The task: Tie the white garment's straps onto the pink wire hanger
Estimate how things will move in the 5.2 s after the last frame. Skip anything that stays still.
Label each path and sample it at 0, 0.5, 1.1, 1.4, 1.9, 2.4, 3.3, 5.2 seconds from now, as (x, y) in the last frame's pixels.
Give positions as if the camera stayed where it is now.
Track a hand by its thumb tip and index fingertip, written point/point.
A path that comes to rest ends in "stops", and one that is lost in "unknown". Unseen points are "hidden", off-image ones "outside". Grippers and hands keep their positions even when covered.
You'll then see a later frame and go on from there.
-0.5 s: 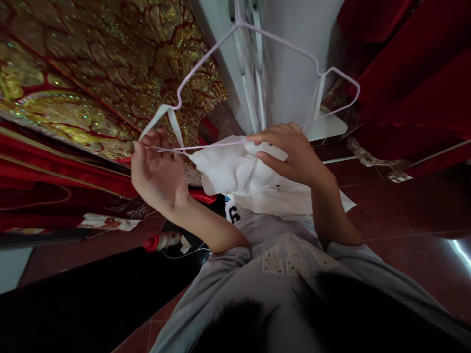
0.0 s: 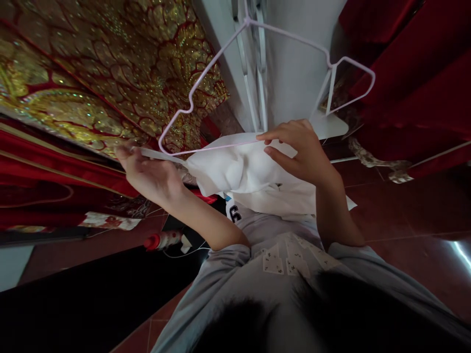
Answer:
pink wire hanger: (261, 90) (259, 87) (249, 89) (247, 89) (244, 89) (255, 84) (263, 83) (265, 85)
white strapped garment: (256, 173) (259, 175) (264, 179) (265, 176) (266, 175) (278, 174) (262, 175) (269, 176)
right hand: (264, 151)/(255, 142) (265, 148)/(256, 141) (260, 151)/(250, 141) (312, 113)/(317, 93) (324, 93)/(326, 49) unknown

